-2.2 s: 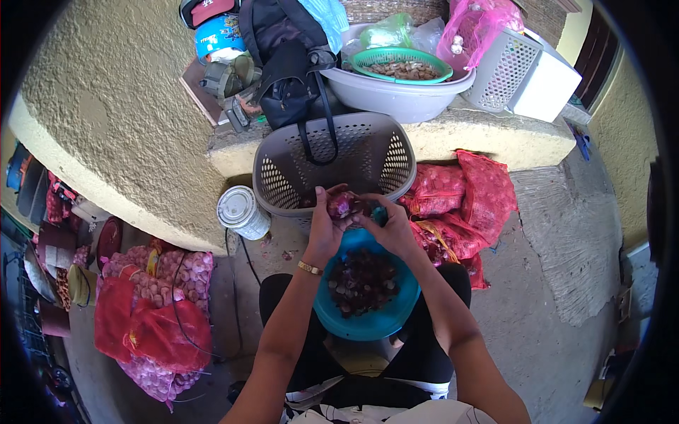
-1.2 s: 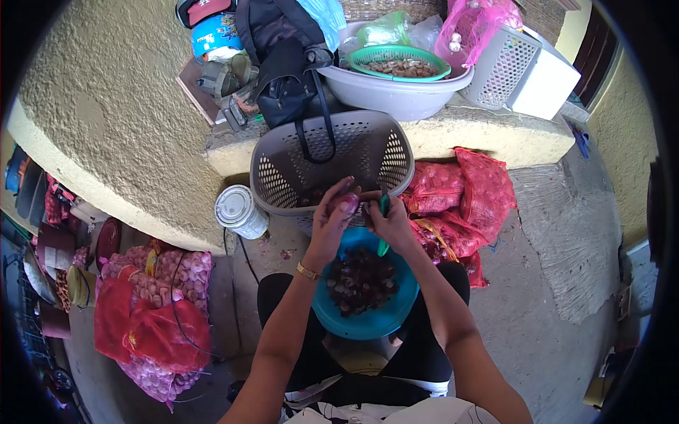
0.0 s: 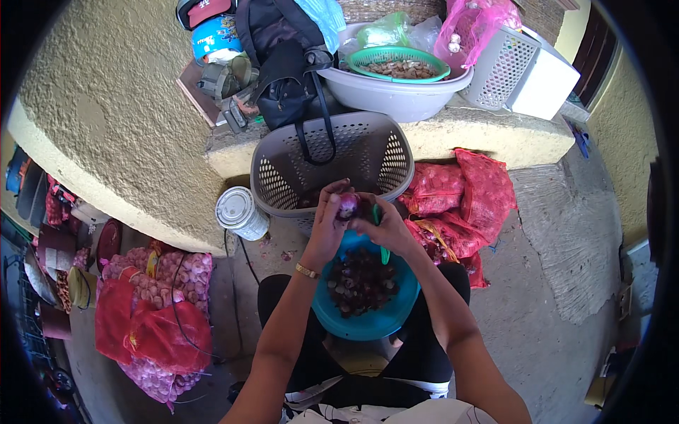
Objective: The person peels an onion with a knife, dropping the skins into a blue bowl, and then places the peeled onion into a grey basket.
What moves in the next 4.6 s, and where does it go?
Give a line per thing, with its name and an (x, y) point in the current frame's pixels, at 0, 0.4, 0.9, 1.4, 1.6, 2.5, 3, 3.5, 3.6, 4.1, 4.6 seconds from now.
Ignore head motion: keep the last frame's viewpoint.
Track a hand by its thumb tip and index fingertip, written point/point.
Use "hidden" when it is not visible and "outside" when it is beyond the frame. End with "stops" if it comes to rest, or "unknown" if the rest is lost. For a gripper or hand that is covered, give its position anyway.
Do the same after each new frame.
red onion: (347, 206) (354, 205) (362, 205) (358, 213) (358, 213) (360, 201) (352, 200) (344, 207) (346, 207) (343, 200) (344, 210)
green-handled knife: (380, 227) (385, 226) (391, 221) (386, 224) (387, 225) (390, 224) (381, 215) (379, 218) (386, 217) (394, 215) (382, 218)
left hand: (340, 198)/(347, 183) (353, 218)/(351, 191) (353, 223)/(349, 198) (354, 232)/(346, 211) (352, 231)/(347, 214) (351, 220)/(349, 203) (352, 209)/(345, 189) (346, 206)/(340, 191) (344, 205)/(340, 189) (344, 210)/(343, 186) (348, 212)/(349, 194)
right hand: (354, 216)/(354, 202) (360, 209)/(361, 197) (363, 226)/(363, 186) (362, 235)/(360, 194) (362, 234)/(361, 195) (370, 213)/(364, 183) (362, 211)/(364, 192) (362, 211)/(361, 197) (369, 206)/(365, 196) (379, 199)/(370, 197) (359, 220)/(357, 201)

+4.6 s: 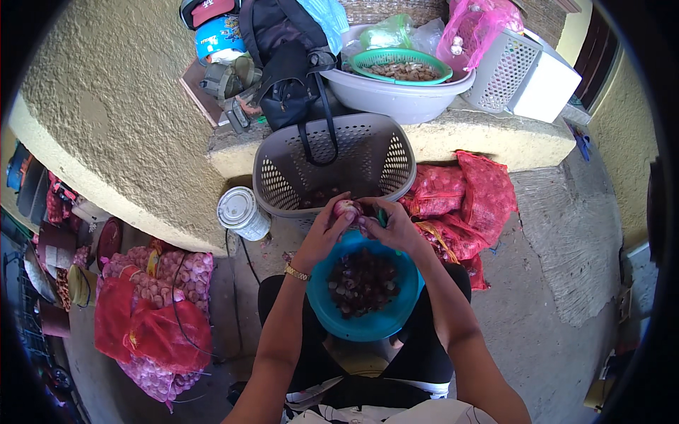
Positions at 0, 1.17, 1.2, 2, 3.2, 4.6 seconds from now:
red onion: (346, 211) (329, 193) (329, 192) (341, 200) (355, 215) (351, 212)
left hand: (349, 213)/(351, 195) (308, 186)/(338, 192) (309, 185)/(338, 191) (331, 187)/(352, 194) (343, 193)/(367, 209) (338, 192)/(363, 203)
right hand: (361, 221)/(359, 202) (372, 213)/(375, 215) (372, 212)/(375, 216) (373, 208)/(377, 207) (356, 230)/(375, 215) (357, 226)/(377, 209)

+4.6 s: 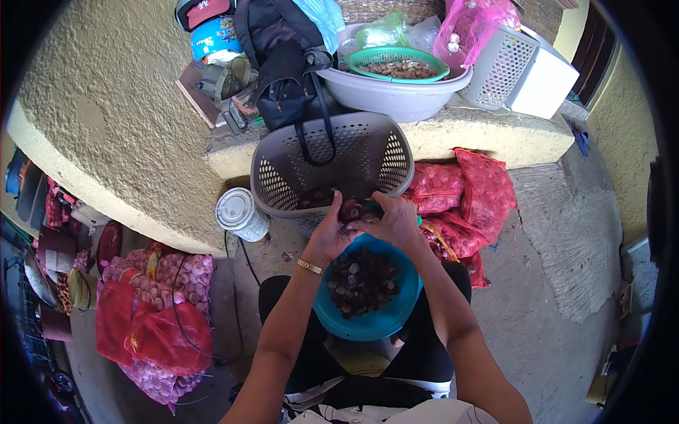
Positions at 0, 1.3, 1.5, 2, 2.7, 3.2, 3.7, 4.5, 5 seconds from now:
red onion: hidden hidden hidden hidden hidden (418, 234) (372, 218) (350, 215) (349, 215)
green-handled knife: (376, 210) (437, 228) (437, 250) hidden hidden (443, 232) (409, 221) (377, 209) (371, 219)
left hand: (337, 192)/(362, 203) (363, 206)/(381, 209) (371, 209)/(388, 212) (365, 216)/(384, 219) (363, 214)/(382, 217) (379, 221)/(389, 214) (365, 226)/(370, 206) (333, 203)/(357, 203) (357, 221)/(342, 201)
right hand: (356, 226)/(376, 208) (422, 228)/(427, 231) (433, 257)/(438, 259) (441, 270)/(450, 261) (432, 268)/(442, 262) (421, 229)/(419, 230) (387, 208)/(384, 223) (374, 218)/(373, 208) (371, 229)/(379, 228)

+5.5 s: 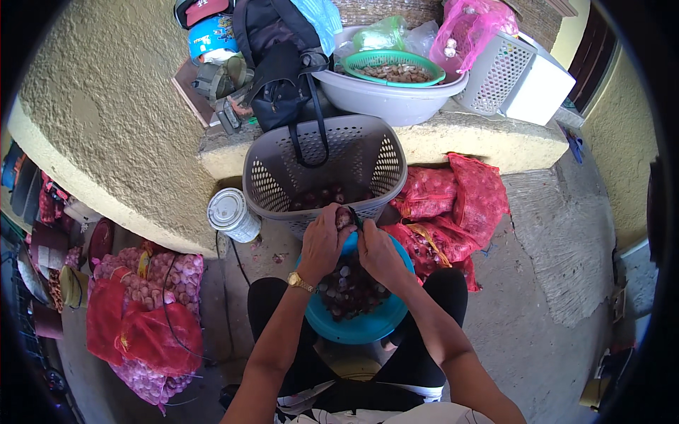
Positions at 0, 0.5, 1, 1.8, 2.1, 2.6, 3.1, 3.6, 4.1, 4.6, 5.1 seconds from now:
red onion: (342, 218) (345, 223) (322, 208) (346, 217) (346, 217) (325, 213) (328, 212) (323, 216) (322, 215) (344, 209) (341, 203)
green-handled knife: (359, 225) (358, 234) (363, 250) (366, 221) (368, 223) (366, 246) (365, 247) (375, 250) (369, 238) (372, 228) (374, 220)
left hand: (350, 227)/(340, 206) (350, 226)/(341, 209) (327, 206)/(323, 199) (337, 210)/(350, 212) (328, 205)/(346, 206) (308, 202)/(325, 203) (309, 199)/(335, 200) (307, 200)/(332, 204) (306, 200)/(330, 203) (342, 217)/(339, 196) (339, 207)/(339, 191)
right hand: (360, 235)/(367, 235) (358, 252)/(363, 249) (358, 251)/(366, 248) (347, 229)/(353, 209) (349, 225)/(349, 213) (353, 262)/(356, 242) (352, 265)/(353, 248) (354, 223)/(355, 229) (364, 216)/(362, 215) (352, 223)/(354, 209) (353, 214)/(354, 201)

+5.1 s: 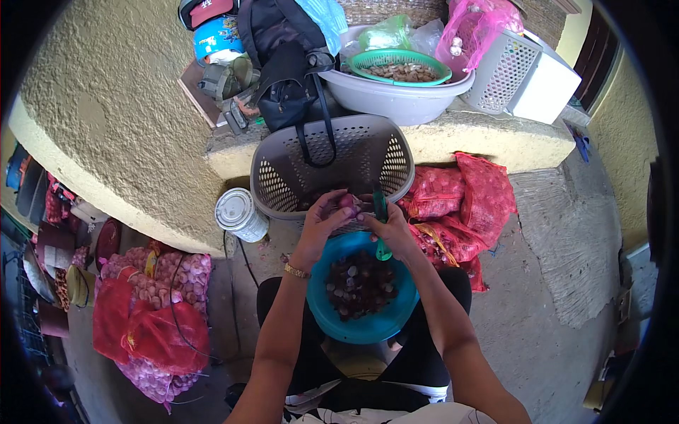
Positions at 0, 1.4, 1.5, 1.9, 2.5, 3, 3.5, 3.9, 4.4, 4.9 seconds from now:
red onion: (348, 204) (350, 221) (351, 222) (349, 225) (348, 224) (343, 220) (348, 224) (342, 223) (343, 224) (335, 221)
green-handled knife: (381, 220) (373, 218) (373, 219) (371, 220) (371, 222) (368, 223) (372, 224) (361, 227) (366, 224) (356, 228)
left hand: (346, 208)/(346, 191) (336, 197)/(357, 209) (335, 197)/(357, 209) (336, 199)/(356, 214) (337, 199)/(354, 216) (325, 197)/(350, 210) (336, 198)/(362, 210) (321, 202)/(345, 211) (330, 196)/(355, 207) (309, 206)/(338, 211)
right hand: (360, 214)/(360, 202) (350, 240)/(371, 213) (350, 240)/(371, 214) (348, 245)/(371, 216) (348, 246)/(378, 223) (347, 237)/(370, 217) (358, 239)/(375, 218) (349, 238)/(363, 218) (353, 236)/(366, 220) (344, 237)/(358, 219)

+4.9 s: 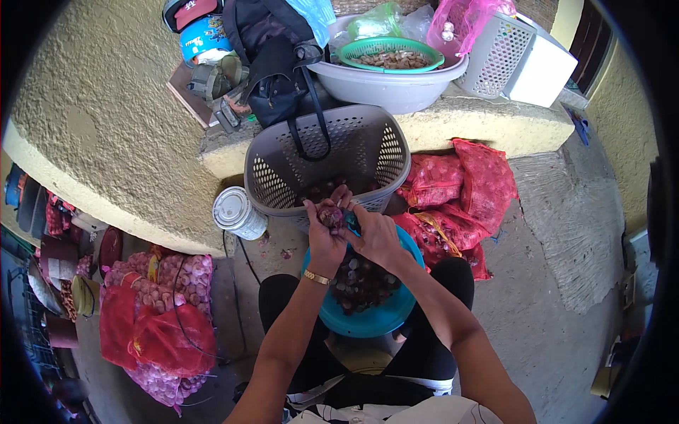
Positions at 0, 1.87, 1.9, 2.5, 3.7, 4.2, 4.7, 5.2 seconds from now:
red onion: (331, 215) (336, 213) (340, 212) (337, 212) (348, 206) stops
green-handled knife: (352, 222) (356, 220) (361, 219) (356, 218) (369, 215) (369, 216) stops
left hand: (304, 201)/(333, 205) (307, 205)/(335, 202) (311, 202)/(340, 199) (315, 203)/(339, 194) (345, 217)/(344, 193) (348, 218)/(344, 188) stops
right hand: (341, 231)/(354, 212) (339, 233)/(357, 217) (342, 231)/(360, 215) (339, 230)/(358, 210) (353, 219)/(360, 215) (351, 220)/(355, 222) (348, 223)/(355, 221) (348, 220)/(359, 231)

